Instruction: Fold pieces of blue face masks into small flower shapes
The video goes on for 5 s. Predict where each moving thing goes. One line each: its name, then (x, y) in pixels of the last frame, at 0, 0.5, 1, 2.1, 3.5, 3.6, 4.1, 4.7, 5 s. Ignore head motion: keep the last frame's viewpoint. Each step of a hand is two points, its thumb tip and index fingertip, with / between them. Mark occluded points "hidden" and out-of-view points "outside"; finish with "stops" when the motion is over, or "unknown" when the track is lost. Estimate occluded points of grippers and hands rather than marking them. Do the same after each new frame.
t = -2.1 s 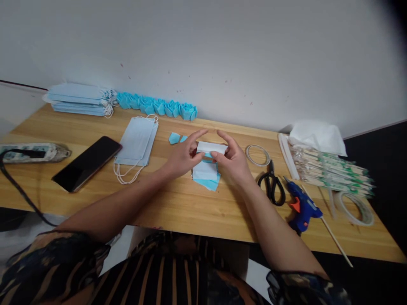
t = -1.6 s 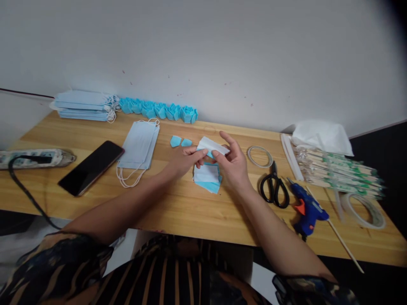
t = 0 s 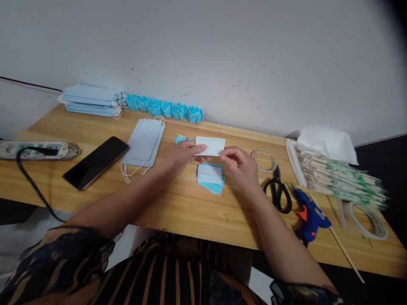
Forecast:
blue and white mask fabric piece: (210, 147) (212, 148) (212, 148) (209, 151) (210, 155) (210, 155) (212, 158) (213, 149) (211, 150)
left hand: (211, 146)/(208, 151) (215, 150)/(212, 155) (217, 155)/(213, 157) (213, 156)/(213, 154) (212, 160)/(214, 142) (212, 160)/(213, 143) (211, 160)/(215, 145) (215, 153)/(207, 161) (212, 153)/(206, 163)
right hand: (220, 156)/(220, 158) (222, 154)/(223, 156) (221, 154)/(224, 157) (218, 157)/(218, 159) (217, 157)/(222, 163) (218, 156)/(221, 161) (214, 159)/(213, 151) (214, 159)/(214, 154) (218, 154)/(215, 158)

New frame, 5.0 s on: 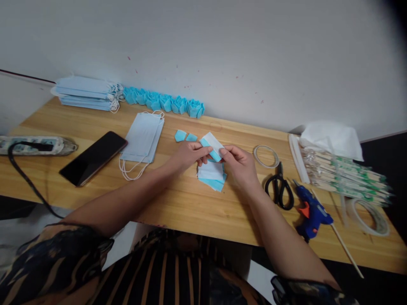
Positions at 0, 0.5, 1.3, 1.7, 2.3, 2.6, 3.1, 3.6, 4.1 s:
left hand: (213, 148)/(207, 159) (212, 148)/(205, 158) (210, 141)/(207, 149) (210, 142)/(205, 151) (213, 147)/(206, 157) (213, 149)/(205, 158) (214, 149)/(206, 159) (216, 153)/(209, 158) (214, 153)/(209, 156)
right hand: (220, 150)/(216, 154) (214, 155)/(213, 144) (228, 150)/(229, 129) (222, 155)/(210, 151) (219, 153)/(217, 155) (217, 153)/(220, 155) (219, 152)/(224, 155) (219, 152)/(224, 134) (214, 156)/(219, 153)

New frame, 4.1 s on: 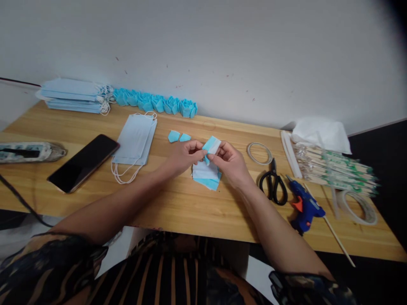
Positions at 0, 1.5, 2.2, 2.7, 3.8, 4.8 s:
blue and white mask fabric piece: (212, 147) (210, 154) (210, 157) (212, 156) (210, 158) (208, 157)
right hand: (207, 155)/(212, 152) (212, 157)/(209, 144) (215, 151)/(212, 150) (215, 150)/(214, 151) (215, 148)/(213, 152) (215, 151)/(212, 152)

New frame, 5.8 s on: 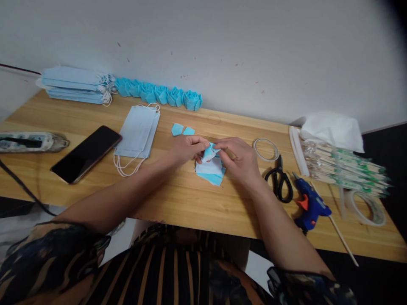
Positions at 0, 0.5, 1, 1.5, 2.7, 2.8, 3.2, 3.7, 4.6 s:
blue and white mask fabric piece: (211, 152) (209, 154) (208, 152) (218, 151) (215, 139) (215, 139) (215, 140) (217, 143) (214, 144)
right hand: (221, 149)/(213, 151) (219, 150)/(211, 152) (214, 148)/(213, 149) (220, 143)/(222, 147) (219, 147)/(221, 149) (219, 146)/(221, 149) (218, 145)/(221, 142) (217, 145)/(218, 149) (214, 146)/(217, 152)

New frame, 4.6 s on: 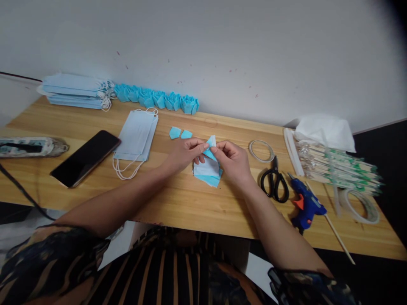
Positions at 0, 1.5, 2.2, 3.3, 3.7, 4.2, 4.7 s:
left hand: (209, 145)/(206, 154) (206, 143)/(203, 151) (209, 147)/(204, 154) (211, 149)/(204, 155) (212, 158)/(206, 162) (212, 157)/(209, 162) (215, 154)/(208, 158)
right hand: (211, 149)/(214, 154) (212, 152)/(208, 152) (211, 151)/(213, 152) (212, 151)/(208, 145) (211, 152)/(211, 150) (212, 151)/(212, 151) (217, 150)/(207, 151)

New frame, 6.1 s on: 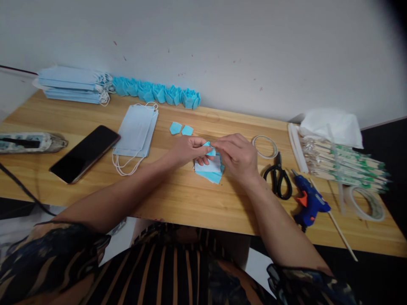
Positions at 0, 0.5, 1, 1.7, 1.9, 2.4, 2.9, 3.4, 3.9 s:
left hand: (215, 151)/(209, 156) (216, 146)/(210, 151) (215, 142)/(208, 147) (215, 142)/(209, 149) (216, 141)/(209, 148) (214, 141)/(207, 147) (216, 146)/(209, 150) stops
right hand: (218, 144)/(207, 147) (221, 145)/(207, 145) (213, 146)/(213, 148) (213, 146)/(214, 149) (214, 146)/(216, 150) (218, 142)/(218, 147) (215, 143)/(216, 149) (217, 144)/(219, 148) (213, 145)/(214, 147)

